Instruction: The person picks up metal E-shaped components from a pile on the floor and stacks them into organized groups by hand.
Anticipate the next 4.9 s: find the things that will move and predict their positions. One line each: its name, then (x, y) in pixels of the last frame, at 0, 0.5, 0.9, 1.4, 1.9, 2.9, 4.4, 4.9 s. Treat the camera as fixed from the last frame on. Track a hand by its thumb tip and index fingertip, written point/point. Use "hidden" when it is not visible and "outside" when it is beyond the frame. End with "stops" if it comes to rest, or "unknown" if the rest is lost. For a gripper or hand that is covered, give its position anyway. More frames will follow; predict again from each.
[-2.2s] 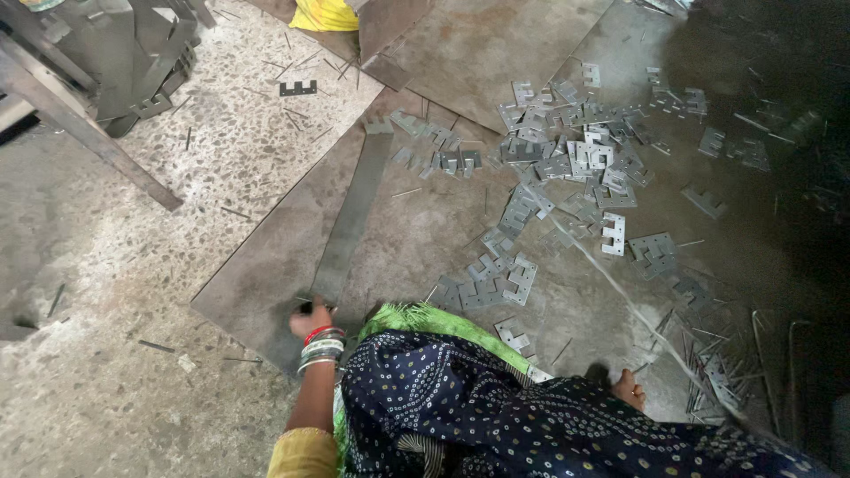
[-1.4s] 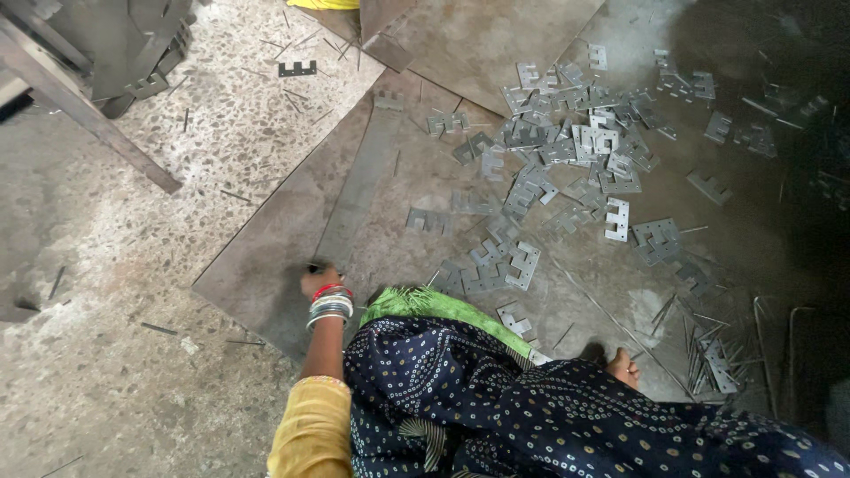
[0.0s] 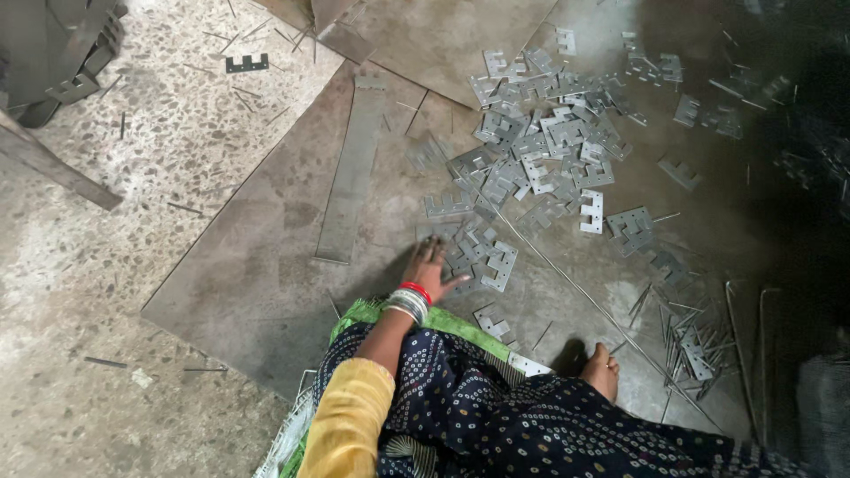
long twisted wire rod: (584, 292) (628, 266) (710, 309) (644, 267) (621, 260) (636, 311) (682, 303) (645, 133)
left hand: (469, 278)/(442, 235) (353, 244)/(309, 259) (388, 235)/(347, 230) (401, 236)/(369, 226) (409, 237)/(378, 228) (419, 239)/(390, 227) (435, 246)/(412, 232) (431, 245)/(407, 233)
right hand: (591, 353)/(602, 350) (659, 361)/(662, 360) (591, 373)/(618, 347) (716, 388)/(711, 400) (683, 393)/(688, 393) (586, 368)/(603, 342) (643, 376)/(657, 357) (693, 263)/(688, 241)

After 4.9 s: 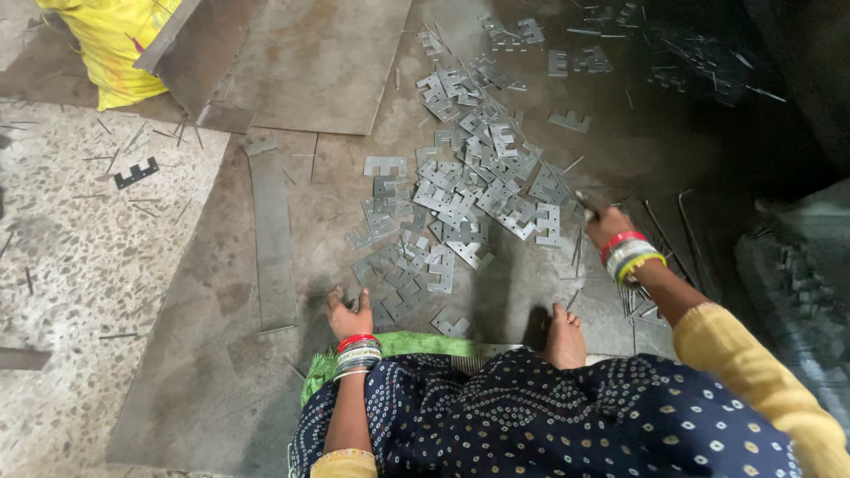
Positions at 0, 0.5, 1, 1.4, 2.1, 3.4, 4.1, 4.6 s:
long twisted wire rod: (511, 119) (579, 268) (581, 133) (561, 169) (560, 179) (576, 284) (669, 86) (648, 185)
left hand: (365, 289)/(339, 287) (377, 289)/(356, 284) (374, 288)/(361, 287) (376, 287)/(364, 285) (380, 291)/(369, 289) (392, 289)/(380, 286) (388, 284)/(381, 283) (395, 281)/(386, 280)
right hand: (594, 217)/(584, 199) (555, 330)/(554, 313) (644, 263)/(643, 242) (617, 261)/(607, 242) (632, 274)/(627, 253) (552, 338)/(558, 314) (686, 165)/(689, 151) (670, 312)/(675, 288)

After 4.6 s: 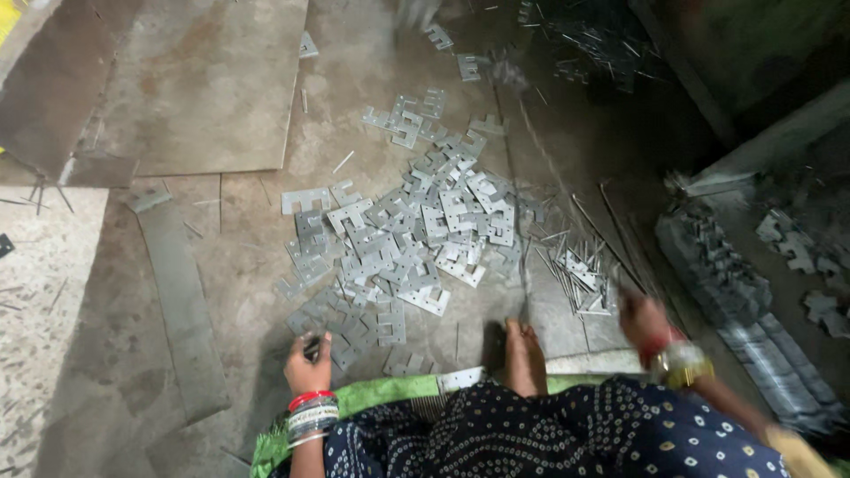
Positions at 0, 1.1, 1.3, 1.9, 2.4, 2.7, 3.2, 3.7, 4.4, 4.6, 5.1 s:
long twisted wire rod: (558, 186) (528, 257) (524, 273) (529, 289) (560, 218) (553, 227) (603, 277) (568, 280) (595, 287) (626, 283) (636, 215)
left hand: (326, 336)/(315, 335) (337, 332)/(325, 330) (338, 338)/(324, 335) (340, 343)/(326, 342) (455, 300)/(443, 285) (557, 266)/(572, 243) (643, 332)/(643, 328) (588, 317)/(581, 314) (614, 316)/(614, 312) (593, 320)/(592, 287) (446, 338)/(431, 324)
right hand: (599, 305)/(598, 280) (517, 333)/(513, 315) (507, 338)/(502, 316) (515, 341)/(508, 320) (512, 336)/(514, 313) (695, 344)/(691, 321) (817, 303)/(822, 282) outside outside outside (699, 350)/(699, 333)

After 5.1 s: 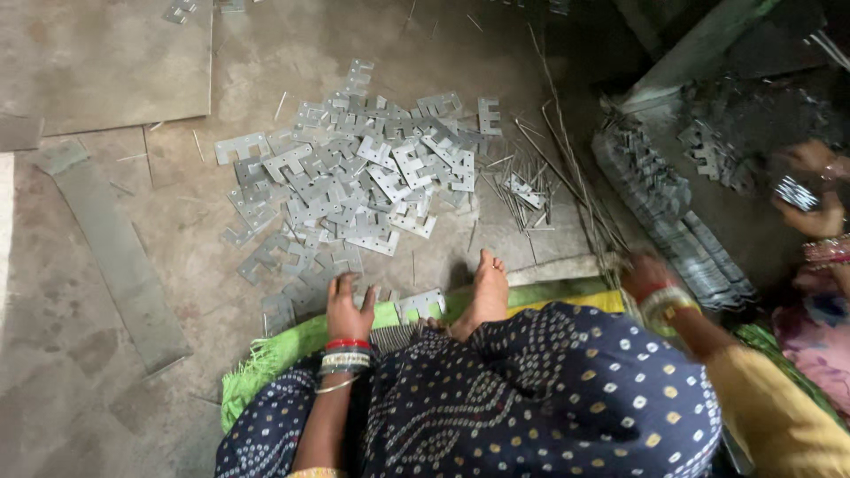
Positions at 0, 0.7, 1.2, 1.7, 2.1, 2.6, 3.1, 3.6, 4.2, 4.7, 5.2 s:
long twisted wire rod: (564, 146) (539, 144) stops
stack of E-shaped metal plates: hidden hidden hidden (386, 278) (368, 291) (380, 312) (380, 310) (342, 312) (331, 320) (348, 326) (362, 316)
E-shaped metal plate: (489, 116) (481, 135) (497, 155) (156, 245) stops
left hand: (373, 288)/(356, 275) (343, 316)/(339, 311) (353, 313)/(349, 307) (353, 282)/(377, 275) (343, 284)/(370, 273) (356, 295)/(377, 292) (359, 293)/(372, 291) (305, 310)/(329, 293) (296, 317)/(323, 299) (317, 317)/(341, 305) (336, 303)/(364, 298)
right hand: (615, 275)/(617, 259) (490, 183)/(484, 160) (493, 181)/(509, 174) (451, 239)/(451, 217) (483, 237)/(482, 207) (482, 222)/(504, 195) (467, 222)/(465, 208) (455, 245)/(451, 239) (404, 236)/(403, 219) (407, 241)/(399, 225) (401, 217)/(407, 191)

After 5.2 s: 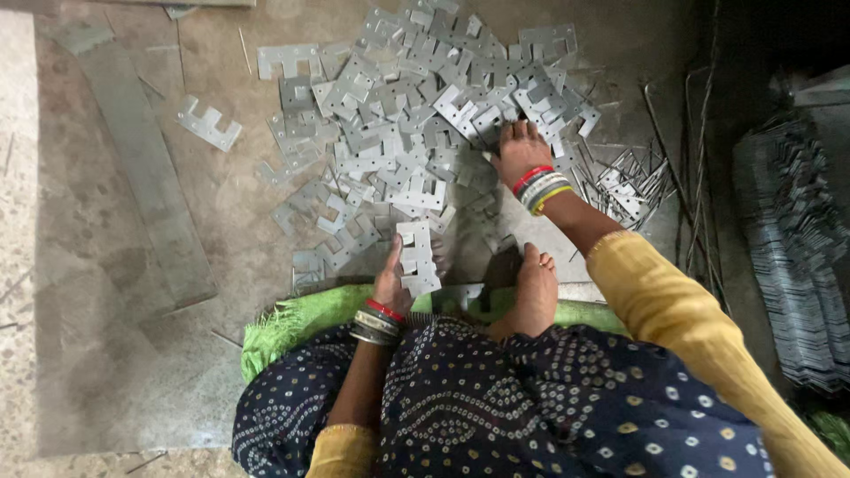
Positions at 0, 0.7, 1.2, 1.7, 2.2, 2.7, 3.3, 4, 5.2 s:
stack of E-shaped metal plates: (417, 258) (407, 254) (416, 251) (428, 252) (433, 250) (432, 253) (429, 255) (420, 265) (419, 255)
left hand: (394, 238)/(422, 238) (390, 242)/(397, 235) (391, 238)/(408, 230) (390, 233)/(416, 229) (432, 257)/(428, 231) (421, 241)/(429, 236) (411, 235)/(431, 234) (390, 240)/(420, 235) (385, 236)/(412, 230)
right hand: (488, 157)/(506, 127) (456, 124)/(458, 97) (517, 109)/(531, 85) (497, 191)/(491, 181) (555, 140)/(557, 125) (518, 152)/(502, 125) (522, 180)/(516, 150) (535, 164)/(520, 138) (512, 174)/(522, 153)

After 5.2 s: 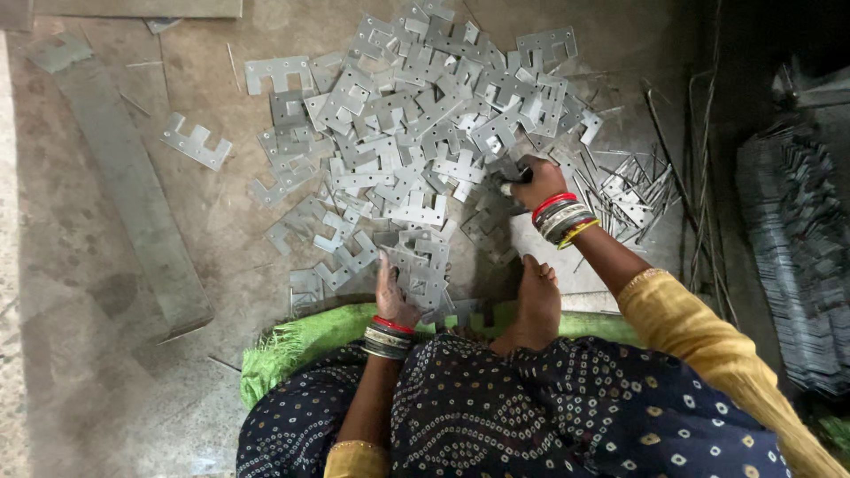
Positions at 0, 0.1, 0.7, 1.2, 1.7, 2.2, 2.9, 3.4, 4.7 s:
left hand: (382, 256)/(408, 248) (384, 257)/(413, 247) (390, 267)/(409, 267) (401, 266)/(421, 263) (402, 268)/(420, 262) (408, 268)/(422, 261) (409, 264)/(420, 257) (393, 266)/(410, 255) (407, 268)/(421, 262)
right hand: (505, 188)/(514, 167) (491, 210)/(496, 190) (495, 127)/(492, 114) (474, 178)/(466, 158) (516, 141)/(496, 122) (470, 170)/(440, 158) (501, 192)/(483, 182) (469, 196)/(464, 157) (477, 186)/(474, 169)

